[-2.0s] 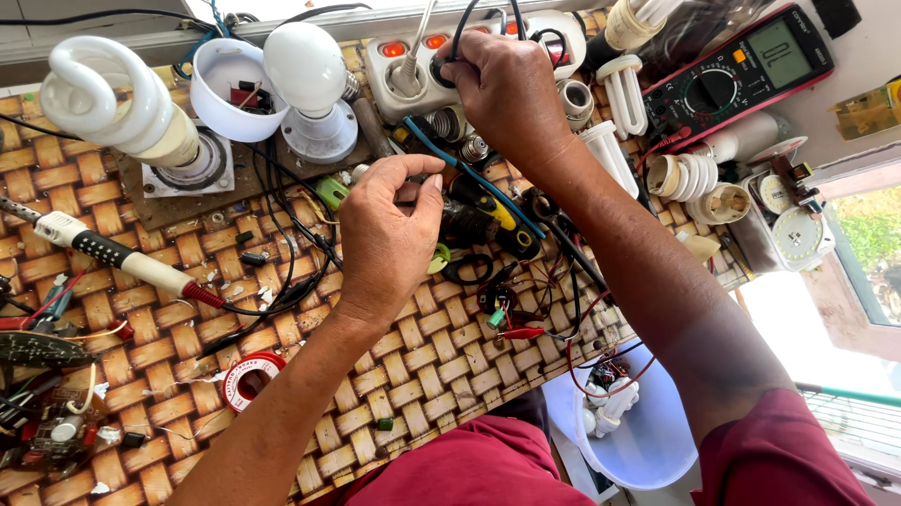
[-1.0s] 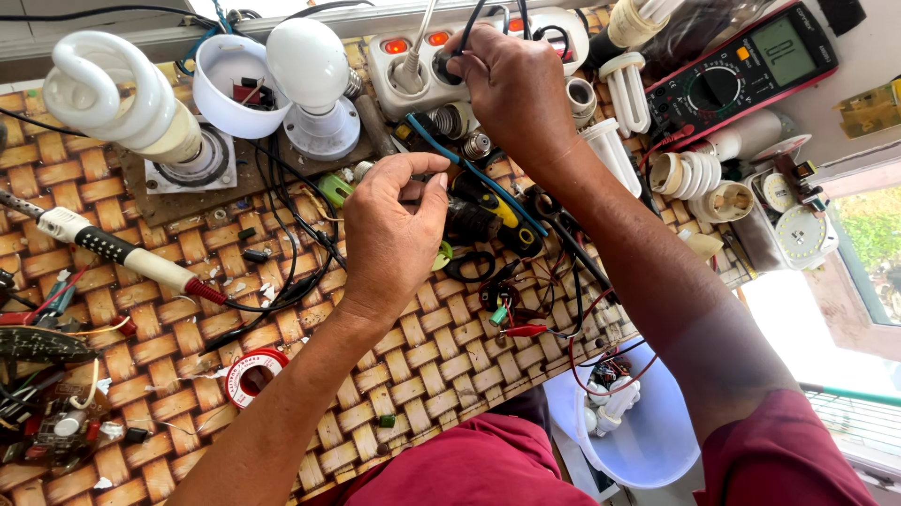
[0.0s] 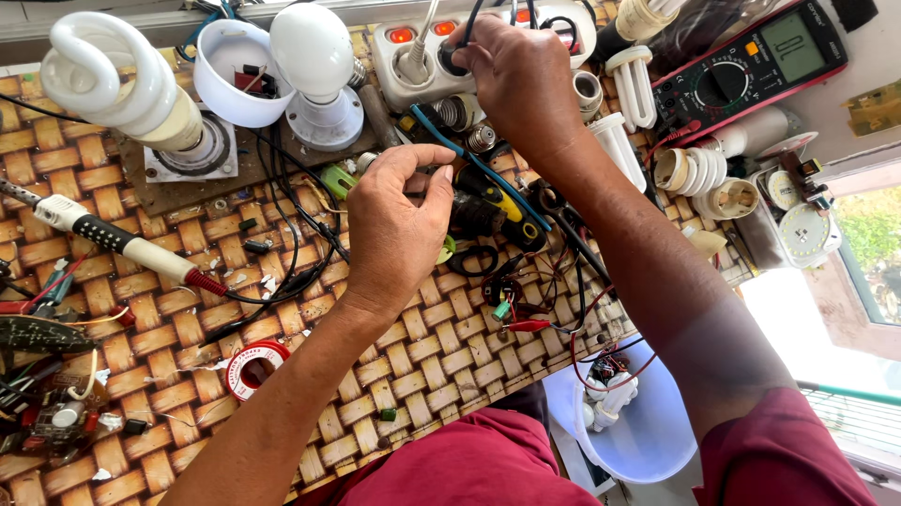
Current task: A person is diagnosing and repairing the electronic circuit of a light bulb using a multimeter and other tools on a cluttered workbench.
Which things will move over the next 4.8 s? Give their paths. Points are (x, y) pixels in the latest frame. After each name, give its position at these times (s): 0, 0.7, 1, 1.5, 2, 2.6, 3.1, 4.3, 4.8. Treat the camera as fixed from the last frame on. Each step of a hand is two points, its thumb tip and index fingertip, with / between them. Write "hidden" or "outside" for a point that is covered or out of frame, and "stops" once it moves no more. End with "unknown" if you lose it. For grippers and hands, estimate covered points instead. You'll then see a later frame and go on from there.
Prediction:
black power plug: (453, 55) (453, 55) (453, 57) (453, 56) (452, 57) (452, 56) (456, 58) (509, 113) (509, 113)
left hand: (442, 172)/(455, 160) (443, 172)/(453, 160) (443, 173)/(456, 160) (445, 175)/(457, 163) (443, 175)/(456, 162) (442, 174)/(455, 162) (445, 172)/(455, 160) (482, 247)/(489, 234) (484, 284)/(493, 276)
right hand: (461, 50)/(449, 43) (457, 47)/(457, 52) (461, 43)/(466, 48) (459, 43)/(474, 53) (456, 48)/(457, 51) (457, 37)/(457, 42) (461, 48)/(462, 53) (547, 216)/(546, 195) (596, 283)/(589, 274)

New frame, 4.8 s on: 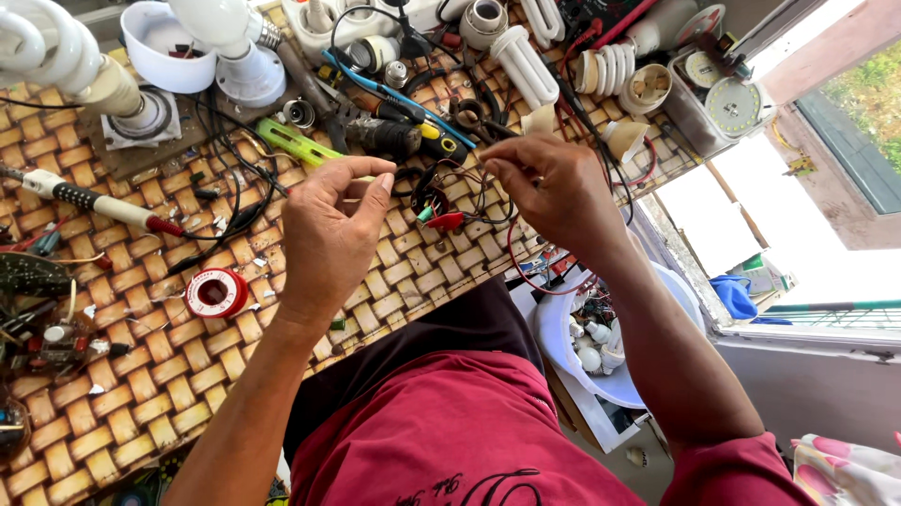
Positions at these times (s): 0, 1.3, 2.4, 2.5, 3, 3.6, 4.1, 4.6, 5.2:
small round circuit board with green capacitor: (429, 202) (432, 206) (425, 205) (428, 204) (427, 195) (420, 192) (421, 197) (412, 199) (399, 188)
red alligator clip lead: (446, 221) (464, 196) (476, 169) (469, 164) hidden hidden hidden hidden hidden
left hand: (385, 180)/(391, 170) (420, 215)/(420, 207) (412, 217)/(412, 208) (416, 216)/(414, 208) (417, 204)/(411, 194) (407, 196)/(403, 186) (405, 196)/(400, 188) (398, 197)/(394, 187) (390, 208)/(399, 190)
right hand: (489, 163)/(482, 157) (468, 196)/(463, 187) (479, 174)/(476, 159) (471, 172)/(469, 139) (447, 210)/(444, 196) (445, 198)/(442, 189) (429, 215)/(427, 201) (431, 224)/(429, 213) (414, 177)/(417, 171)

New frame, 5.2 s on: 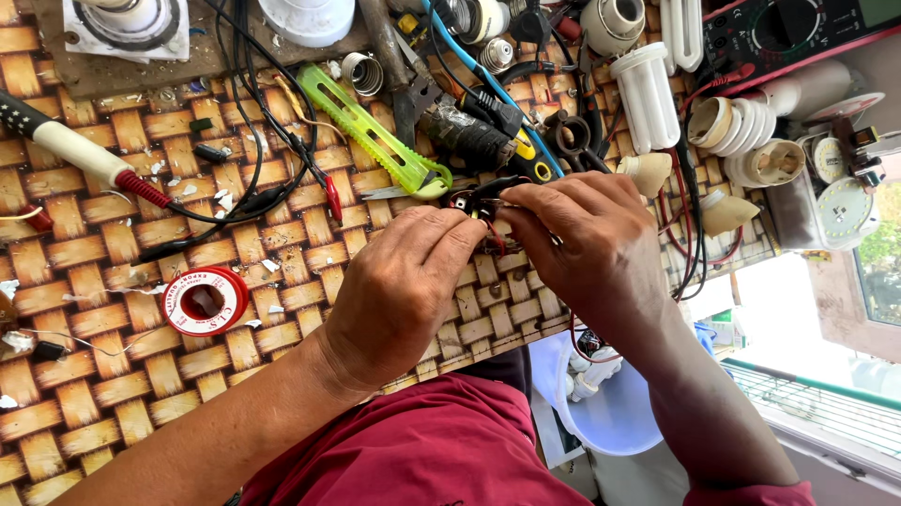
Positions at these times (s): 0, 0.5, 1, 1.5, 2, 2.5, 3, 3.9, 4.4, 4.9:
small round circuit board with green capacitor: (469, 207) (473, 209) (366, 195) (184, 173) (136, 153) (165, 162) (160, 168) (152, 158) (170, 160) (146, 147)
red alligator clip lead: (332, 198) (332, 198) (332, 198) (332, 198) (301, 190) (263, 180) (258, 171) (241, 158) (246, 163) (223, 155)
left hand: (464, 242)/(483, 223) (461, 240)/(480, 220) (462, 241)/(469, 249) (167, 170)/(159, 149) (118, 161)/(100, 139) (157, 173)/(137, 145) (184, 192)/(133, 134) (177, 200)/(126, 122) (192, 207)/(148, 124) (165, 190)/(136, 104)
right hand: (501, 205)/(507, 201) (518, 200)/(507, 174) (514, 194)/(506, 185) (385, 208)/(358, 193) (270, 189)/(256, 172) (240, 183)/(226, 159) (235, 180)/(221, 157) (226, 149)/(218, 137) (245, 152)/(229, 151) (289, 118)/(272, 110)

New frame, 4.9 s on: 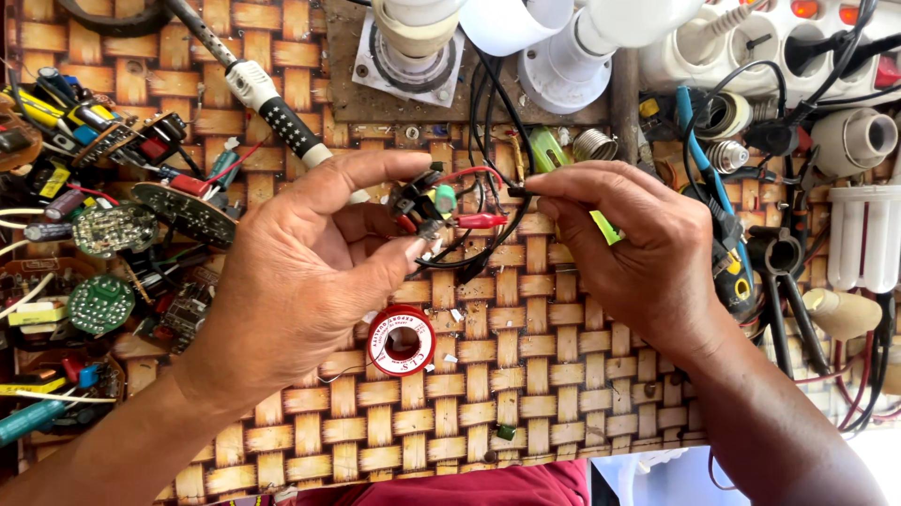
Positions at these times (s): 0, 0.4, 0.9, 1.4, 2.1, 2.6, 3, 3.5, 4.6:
small round circuit board with green capacitor: (422, 204) (407, 191) (443, 233) (459, 244) (466, 249) (433, 216) (399, 186) (390, 183) (393, 190)
red alligator clip lead: (479, 221) (464, 220) (486, 245) (493, 251) (479, 247) (470, 244) (444, 230) (431, 228) (434, 230)
black alligator clip lead: (518, 190) (535, 187) (556, 184) (491, 214) (491, 219) (473, 186) (442, 163) stops
black alligator clip lead: (377, 283) (377, 283) (377, 283) (377, 283) (377, 283) (377, 283) (377, 283) (372, 296) (467, 257)
left hand: (427, 248)/(426, 161) (406, 231)/(415, 151) (414, 265)/(455, 189) (426, 273)/(471, 206) (430, 280)/(479, 215) (411, 253)/(440, 174) (384, 218)/(409, 144) (374, 211)/(399, 137) (384, 218)/(405, 147)
right hand: (545, 196)/(536, 188) (502, 282)/(455, 263) (549, 204)/(564, 177) (515, 213)/(503, 204) (517, 220)/(497, 208) (558, 181)/(556, 174) (458, 278)/(440, 268) (424, 291)/(375, 270) (475, 275)/(456, 247)

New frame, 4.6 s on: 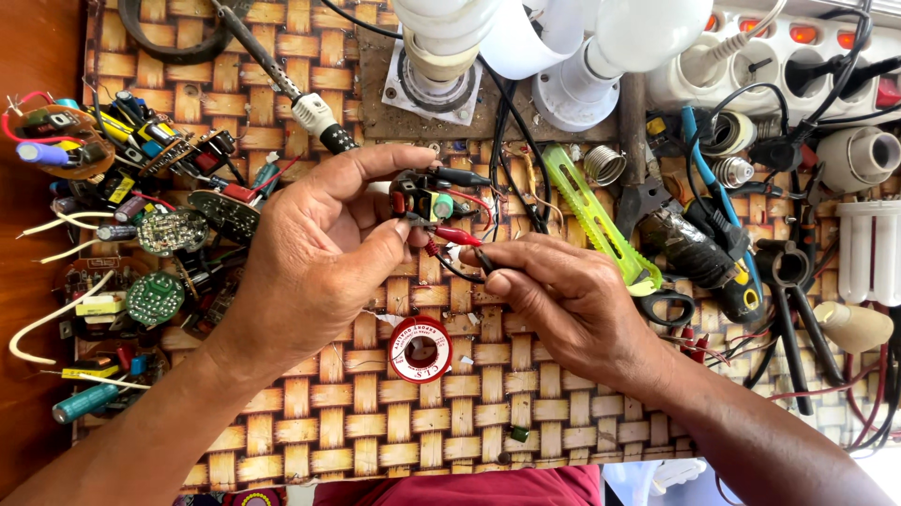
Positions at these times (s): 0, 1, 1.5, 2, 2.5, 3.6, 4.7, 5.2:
small round circuit board with green capacitor: (421, 200) (434, 219) (433, 217) (433, 217) (434, 216) (429, 218) (447, 232) (452, 231)
red alligator clip lead: (458, 236) (461, 246) (461, 246) (460, 245) (460, 246) (452, 246) (467, 257) (486, 257)
black alligator clip lead: (462, 177) (468, 193) (467, 193) (467, 193) (466, 193) (459, 195) (478, 209) (484, 211)
black alligator clip lead: (486, 263) (498, 250) (497, 250) (497, 248) (500, 249) (499, 251) (506, 268) hidden
left hand: (412, 225)/(433, 162) (420, 247)/(445, 180) (422, 247)/(443, 181) (423, 249)/(445, 180) (418, 244)/(443, 179) (413, 243)/(441, 181) (421, 258)/(460, 196) (439, 257)/(464, 200)
right hand: (494, 279)/(476, 254) (505, 259)/(504, 251) (503, 262)/(507, 251) (502, 261)/(504, 247) (506, 260)/(508, 246) (504, 260)/(509, 246) (524, 264)/(528, 223) (479, 309)/(479, 294)

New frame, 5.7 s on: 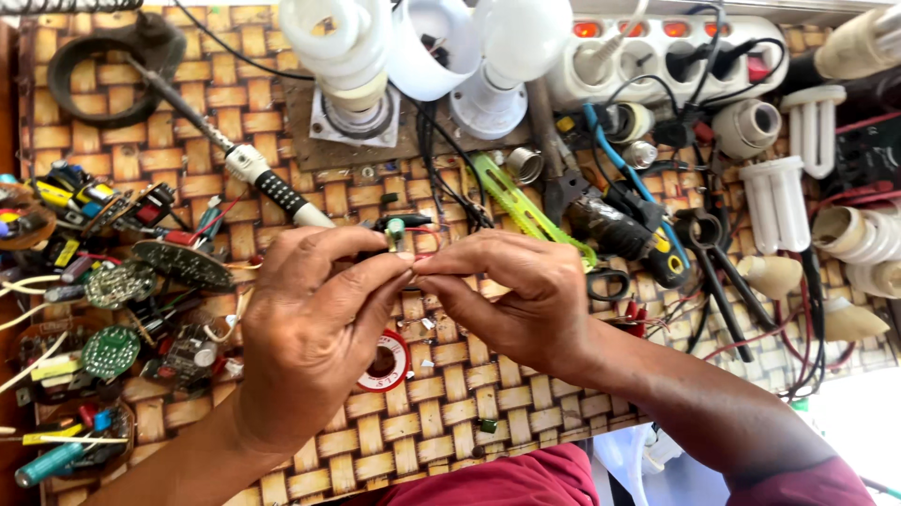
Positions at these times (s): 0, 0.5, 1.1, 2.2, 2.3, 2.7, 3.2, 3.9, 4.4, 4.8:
black power plug: (673, 131) (673, 131) (682, 123) (668, 43) (671, 42) (661, 49) (649, 58) (644, 67) stops
small round circuit board with green capacitor: (393, 236) (420, 222) (506, 179) (562, 156) (560, 154) (560, 154) (564, 159) (548, 164) (411, 170) (383, 172)
red alligator clip lead: hidden hidden (510, 228) hidden hidden hidden hidden hidden (413, 226) (389, 223)
black alligator clip lead: (410, 219) (459, 210) (522, 197) hidden hidden hidden hidden hidden (438, 197) (410, 199)
black alligator clip lead: hidden hidden (523, 260) hidden hidden hidden hidden hidden (458, 247) (427, 245)
left hand: (408, 274)/(406, 253) (429, 247)/(428, 237) (502, 190)/(508, 188) (569, 159)/(564, 158) (567, 160)/(563, 159) (567, 151)/(564, 151) (570, 158)/(568, 159) (558, 162)/(557, 159) (411, 185)/(405, 185) (380, 177)/(377, 181)
right hand: (425, 279)/(421, 266) (441, 260)/(442, 225) (704, 82)/(723, 76) (679, 14)/(686, 16) (685, 14)/(692, 15) (674, 28)/(678, 26) (658, 39)/(670, 43) (640, 47)/(658, 56) (548, 179)/(544, 176) (485, 246)/(472, 245)

